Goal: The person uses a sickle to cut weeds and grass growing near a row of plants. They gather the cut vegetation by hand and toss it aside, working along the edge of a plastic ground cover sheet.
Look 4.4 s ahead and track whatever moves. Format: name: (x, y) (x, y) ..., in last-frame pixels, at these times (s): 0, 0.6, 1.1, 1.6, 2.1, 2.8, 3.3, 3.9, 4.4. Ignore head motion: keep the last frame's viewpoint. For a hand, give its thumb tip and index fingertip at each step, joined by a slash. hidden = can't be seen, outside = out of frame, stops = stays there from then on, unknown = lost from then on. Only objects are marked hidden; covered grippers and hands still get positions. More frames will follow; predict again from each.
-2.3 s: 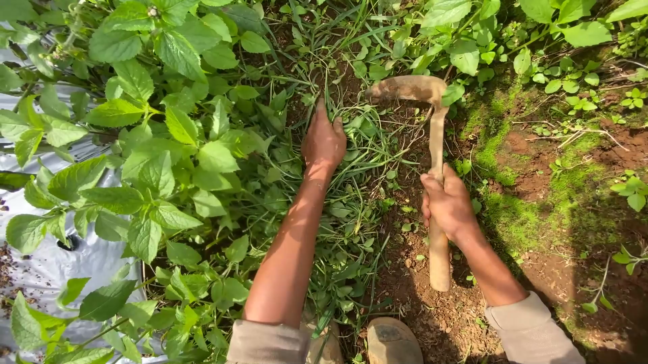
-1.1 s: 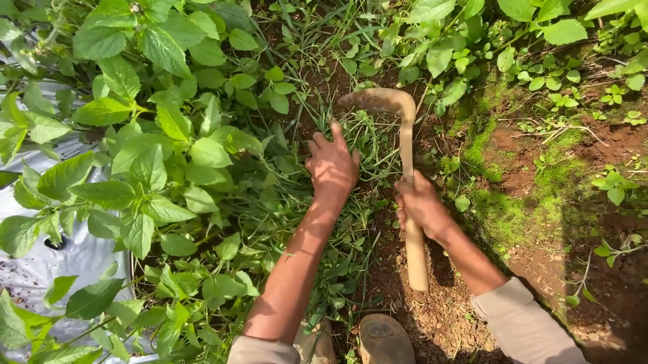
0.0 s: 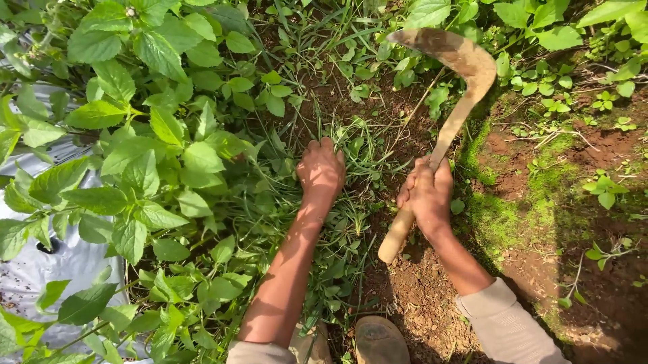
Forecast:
sickle with wooden handle: (453, 123) (393, 155) (398, 155) (420, 134) (453, 124) (404, 157) (433, 166) (435, 170) (469, 173)
bundle of cut grass and weeds: (339, 197) (340, 196) (340, 197) (341, 197) (339, 199) (337, 216) (327, 227) (340, 215) (334, 225)
thin dry stalk: (417, 106) (417, 106) (417, 106) (417, 106) (417, 106) (417, 106) (417, 106) (399, 116) (390, 120)
left hand: (339, 153)/(329, 155) (338, 153)/(330, 157) (339, 154)/(331, 158) (338, 154)/(330, 158) (338, 156)/(330, 158) (341, 190)/(337, 194) (319, 197)/(309, 190) (380, 154)/(358, 135) (369, 156)/(361, 168)
right hand: (423, 161)/(416, 160) (387, 194)/(381, 199) (394, 193)/(388, 196) (400, 181)/(395, 182) (417, 163)/(412, 162) (396, 199)/(392, 203) (413, 203)/(409, 206) (418, 205)/(414, 210) (437, 214)/(431, 216)

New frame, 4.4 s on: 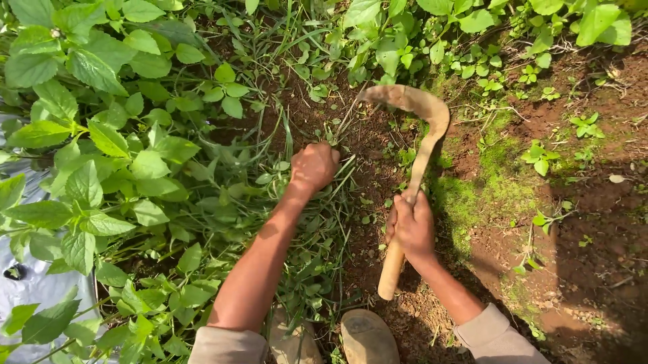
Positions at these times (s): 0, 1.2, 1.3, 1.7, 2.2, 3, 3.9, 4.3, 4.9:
sickle with wooden handle: (423, 157) (436, 155) (412, 172) (423, 148) (424, 143) (382, 149) (352, 163) (334, 176) (353, 184)
bundle of cut grass and weeds: (309, 217) (309, 217) (309, 217) (309, 217) (309, 217) (309, 217) (300, 222) (294, 225) (301, 238)
thin dry stalk: (347, 115) (346, 114) (342, 113) (332, 116) (335, 120) (343, 200) (333, 168) stops
left hand: (334, 152)/(328, 165) (329, 148)/(330, 164) (328, 148)/(324, 153) (312, 153)/(322, 171) (311, 162)/(313, 163) (307, 228)/(302, 234) (280, 176)/(277, 175) (278, 183)/(277, 184) (288, 203)/(277, 206)
right hand: (399, 200)/(394, 202) (406, 197)/(401, 195) (398, 217)/(396, 210) (400, 187)/(392, 206) (401, 186)/(395, 189) (375, 186)/(372, 189) (361, 199)/(355, 194) (347, 206)/(344, 207) (363, 218)/(370, 203)

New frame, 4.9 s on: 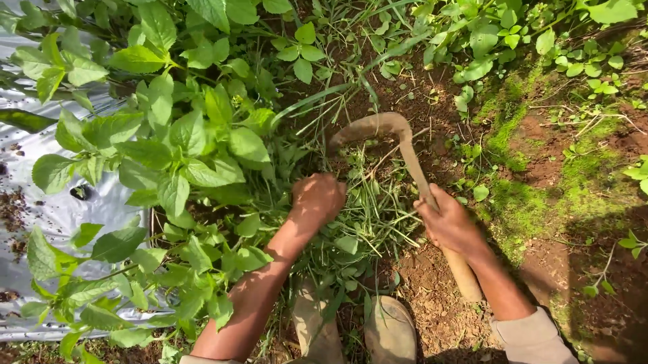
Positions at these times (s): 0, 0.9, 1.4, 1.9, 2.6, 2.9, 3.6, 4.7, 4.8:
sickle with wooden handle: (415, 170) (547, 112) (526, 103) (511, 92) (511, 176) (481, 216) (490, 199) (424, 242) (433, 226)
bundle of cut grass and weeds: (352, 214) (376, 204) (397, 188) (404, 211) (370, 257) (354, 271) (365, 276) stops
left hand: (342, 177)/(329, 178) (358, 213)/(335, 172) (421, 219)/(363, 179) (405, 179)/(366, 152) (425, 282)/(411, 241) (391, 327)/(388, 282) (325, 205)/(335, 202) (328, 223)/(323, 224) (328, 222)/(323, 224)
right hand: (421, 206)/(427, 193) (502, 172)/(501, 178) (472, 181)/(477, 184) (483, 138)/(484, 141) (485, 220)/(485, 220) (462, 263)/(457, 260) (464, 244)/(457, 240) (417, 279)/(415, 280) (426, 268)/(424, 270)

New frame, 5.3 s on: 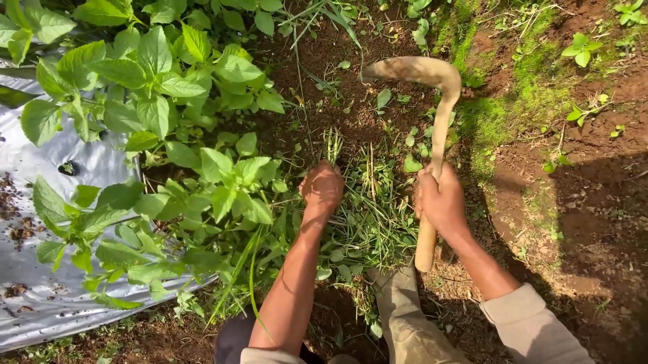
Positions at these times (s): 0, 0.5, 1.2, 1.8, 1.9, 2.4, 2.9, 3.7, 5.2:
sickle with wooden handle: (440, 128) (435, 154) (443, 125) (410, 155) (417, 142) (400, 175) (410, 183) (473, 179) (515, 163)
bundle of cut grass and weeds: (359, 214) (360, 233) (359, 230) (357, 227) (360, 227) (358, 229) (363, 228) (376, 246) (410, 134)
left hand: (317, 169)/(310, 177) (339, 189)/(335, 197) (347, 198)/(342, 202) (339, 181)/(311, 175) (339, 179)/(321, 179) (328, 187)/(318, 193) (337, 195)/(328, 196) (410, 225)/(352, 186) (341, 271)/(380, 278)
right hand: (426, 175)/(421, 174) (426, 197)/(421, 198) (425, 170)/(423, 169) (408, 192)/(408, 195) (417, 180)/(414, 183) (415, 207)/(415, 211) (423, 217)/(421, 221) (465, 223)/(460, 226) (479, 213)/(483, 216)

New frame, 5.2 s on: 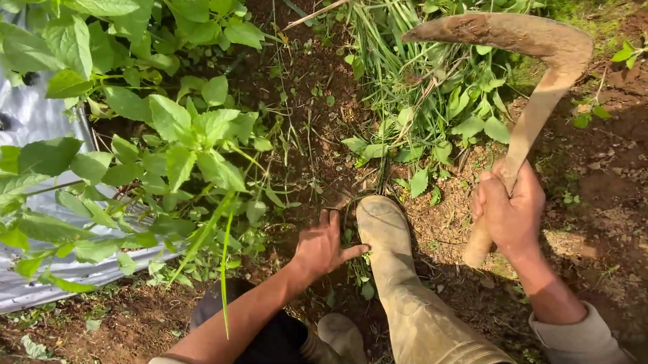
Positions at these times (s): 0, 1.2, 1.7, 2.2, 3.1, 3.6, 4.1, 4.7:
sickle with wooden handle: (534, 116) (534, 128) (521, 119) (543, 115) (413, 101) (400, 103) (509, 80) (364, 117)
left hand: (329, 237)/(371, 243) (382, 95)/(343, 72) (336, 147)/(326, 146) (318, 131)/(324, 147) (310, 105)/(313, 113) (297, 108)/(306, 113) (422, 71)/(403, 49) (263, 149)/(232, 83)
right hand: (485, 176)/(489, 179) (486, 180)/(482, 185) (474, 181)/(471, 186) (479, 177)/(484, 179) (422, 154)/(418, 161) (398, 155)/(396, 166) (442, 150)/(446, 159) (367, 171)/(369, 173)

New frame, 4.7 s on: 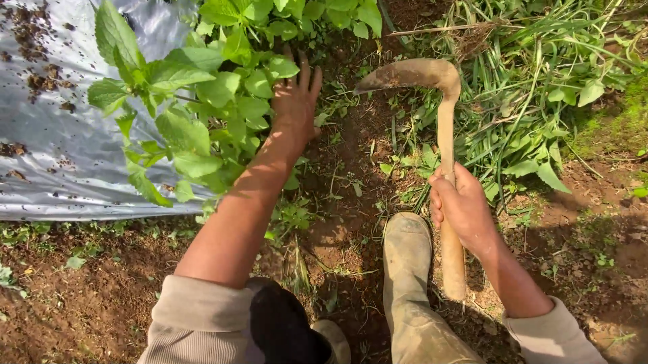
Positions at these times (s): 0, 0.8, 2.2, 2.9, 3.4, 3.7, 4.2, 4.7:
sickle with wooden handle: (446, 131) (437, 143) (410, 122) (394, 157) (423, 166) (473, 150) (464, 142) (468, 141)
left hand: (324, 136)/(321, 68) (311, 126)/(302, 113) (302, 167)/(319, 144) (281, 150)/(285, 149) (284, 151)/(283, 147) (285, 154)/(282, 147) (286, 161)/(278, 152) (289, 162)/(276, 153)
right hand: (431, 181)/(432, 183) (438, 185)/(433, 189) (399, 164)/(395, 165) (395, 186)/(391, 187) (408, 199)/(406, 201) (427, 186)/(422, 188) (420, 186)/(416, 186) (422, 179)/(420, 175)

